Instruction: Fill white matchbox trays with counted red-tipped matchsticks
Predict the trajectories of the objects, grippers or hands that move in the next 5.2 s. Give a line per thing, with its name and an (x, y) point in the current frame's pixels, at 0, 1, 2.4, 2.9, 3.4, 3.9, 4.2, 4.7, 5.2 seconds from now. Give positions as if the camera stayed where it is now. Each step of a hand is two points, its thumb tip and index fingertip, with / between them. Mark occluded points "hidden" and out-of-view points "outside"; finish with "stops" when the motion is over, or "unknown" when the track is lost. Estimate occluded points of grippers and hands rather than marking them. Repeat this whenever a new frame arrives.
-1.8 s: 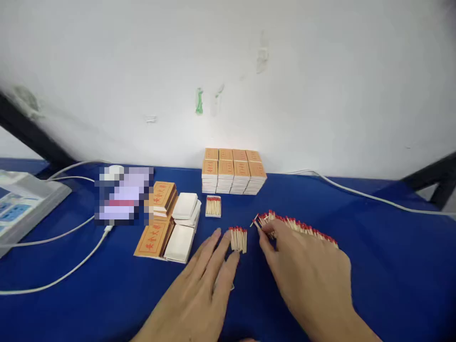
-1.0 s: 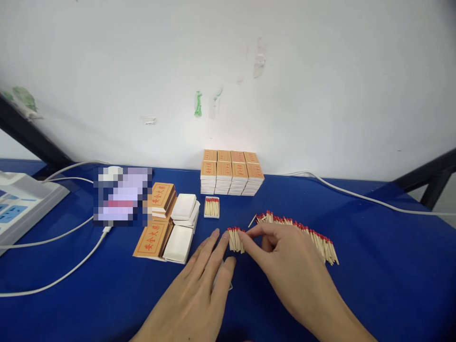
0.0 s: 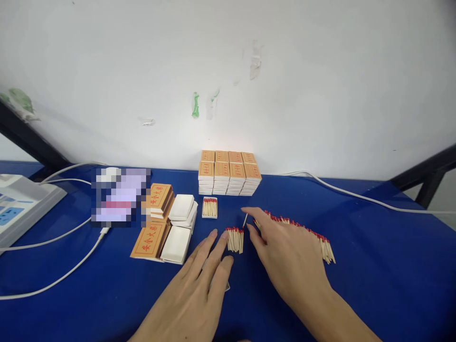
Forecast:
red-tipped matchstick: (245, 220) (235, 235) hidden hidden hidden hidden hidden hidden hidden
red-tipped matchstick: hidden hidden hidden (259, 221) (265, 213) (234, 234) hidden hidden hidden
right hand: (256, 224)/(246, 215) (240, 227)/(242, 242) (266, 225)/(271, 232) (267, 223)/(263, 219) (269, 208)/(269, 209) (246, 229)/(236, 232) (253, 226)/(251, 231) (259, 234)/(260, 243) (250, 224)/(256, 244)

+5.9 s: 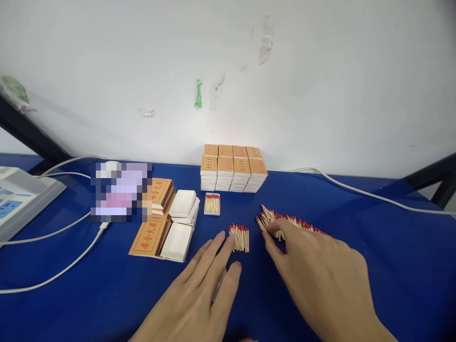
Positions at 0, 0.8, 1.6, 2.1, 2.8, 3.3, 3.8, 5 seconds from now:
red-tipped matchstick: (262, 227) (245, 227) (247, 228) (247, 237) hidden hidden hidden hidden
red-tipped matchstick: hidden hidden hidden hidden (258, 233) (246, 234) hidden hidden
left hand: (244, 326)/(238, 267) (245, 325)/(234, 259) (245, 326)/(234, 259) (245, 328)/(236, 260) (247, 326)/(236, 260) (254, 336)/(239, 259) (253, 331)/(236, 261) (253, 341)/(238, 262)
right hand: (275, 232)/(273, 239) (246, 231)/(256, 249) (248, 234)/(259, 255) (248, 234)/(258, 254) (265, 238)/(268, 246) (252, 229)/(257, 251) (252, 212)/(254, 220) (264, 229)/(259, 227)

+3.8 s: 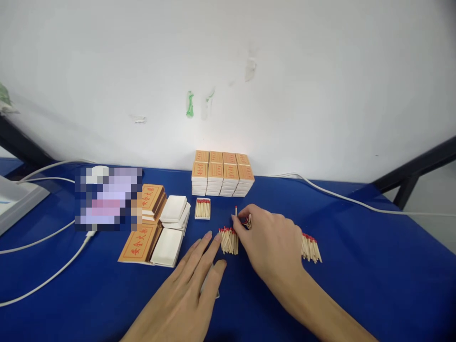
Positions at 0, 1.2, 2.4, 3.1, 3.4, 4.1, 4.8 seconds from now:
left hand: (241, 331)/(226, 263) (241, 341)/(227, 265) (237, 320)/(232, 272) (242, 335)/(228, 263) (241, 333)/(229, 261) (241, 327)/(231, 261) (247, 337)/(229, 263)
right hand: (242, 216)/(244, 224) (253, 232)/(248, 230) (254, 242)/(257, 254) (256, 246)/(254, 255) (244, 233)/(250, 248) (255, 228)/(250, 226) (246, 214)/(250, 222)

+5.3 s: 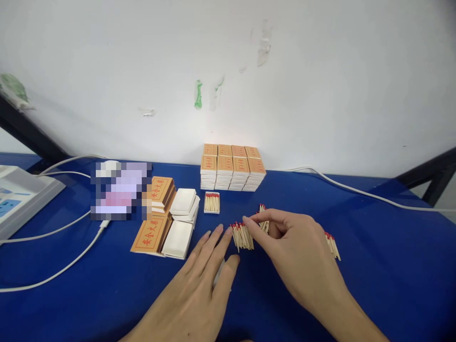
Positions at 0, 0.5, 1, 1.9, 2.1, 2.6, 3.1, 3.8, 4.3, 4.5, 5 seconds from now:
left hand: (256, 332)/(240, 254) (256, 332)/(239, 254) (254, 330)/(242, 254) (253, 327)/(244, 243) (251, 325)/(240, 243) (255, 328)/(242, 244) (254, 328)/(242, 244) (256, 328)/(243, 244) (256, 325)/(241, 244) (255, 329)/(241, 245) (246, 308)/(242, 245)
right hand: (248, 215)/(253, 231) (267, 241)/(266, 248) (245, 224)/(251, 239) (272, 206)/(275, 214) (272, 205)/(277, 216) (272, 226)/(276, 232) (274, 224)/(280, 234) (266, 222)/(266, 227) (270, 231)/(270, 239) (271, 232)/(270, 242) (274, 231)/(273, 243)

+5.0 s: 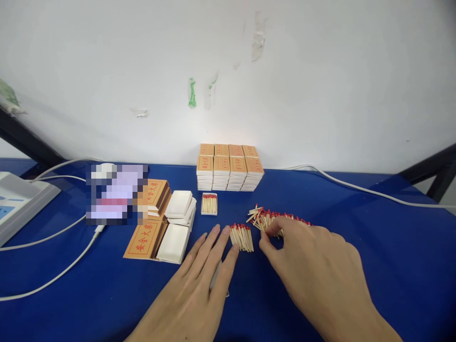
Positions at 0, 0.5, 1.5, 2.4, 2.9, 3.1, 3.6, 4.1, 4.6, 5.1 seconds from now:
red-tipped matchstick: hidden hidden hidden hidden (260, 229) (261, 227) (247, 229) hidden hidden hidden
left hand: (244, 313)/(239, 247) (245, 316)/(241, 245) (249, 326)/(240, 250) (255, 334)/(247, 252) (223, 292)/(241, 257) (218, 287)/(239, 257) (222, 291)/(242, 255) (237, 307)/(241, 257) (237, 307)/(242, 259) (257, 341)/(241, 257)
right hand: (273, 232)/(272, 244) (257, 243)/(257, 253) (270, 231)/(265, 234) (243, 232)/(247, 246) (269, 229)/(268, 234) (273, 231)/(271, 242) (249, 231)/(258, 248) (256, 212)/(252, 211) (249, 211)/(250, 217) (254, 219)/(257, 224)

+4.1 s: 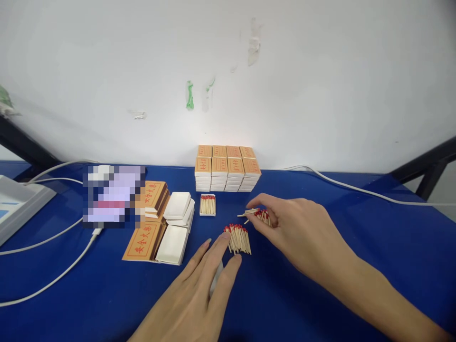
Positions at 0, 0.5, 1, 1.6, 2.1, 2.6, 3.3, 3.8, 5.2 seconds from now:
left hand: (236, 307)/(240, 258) (236, 307)/(241, 260) (256, 340)/(240, 257) (231, 302)/(239, 256) (237, 310)/(240, 256) (225, 298)/(240, 261) (254, 333)/(238, 256) (249, 331)/(238, 259) (239, 318)/(243, 270)
right hand: (254, 213)/(250, 212) (248, 212)/(249, 218) (252, 220)/(255, 225) (250, 245)/(240, 254) (240, 256)/(237, 264) (255, 223)/(257, 213) (248, 247)/(233, 246) (263, 217)/(256, 211) (249, 228)/(246, 231)

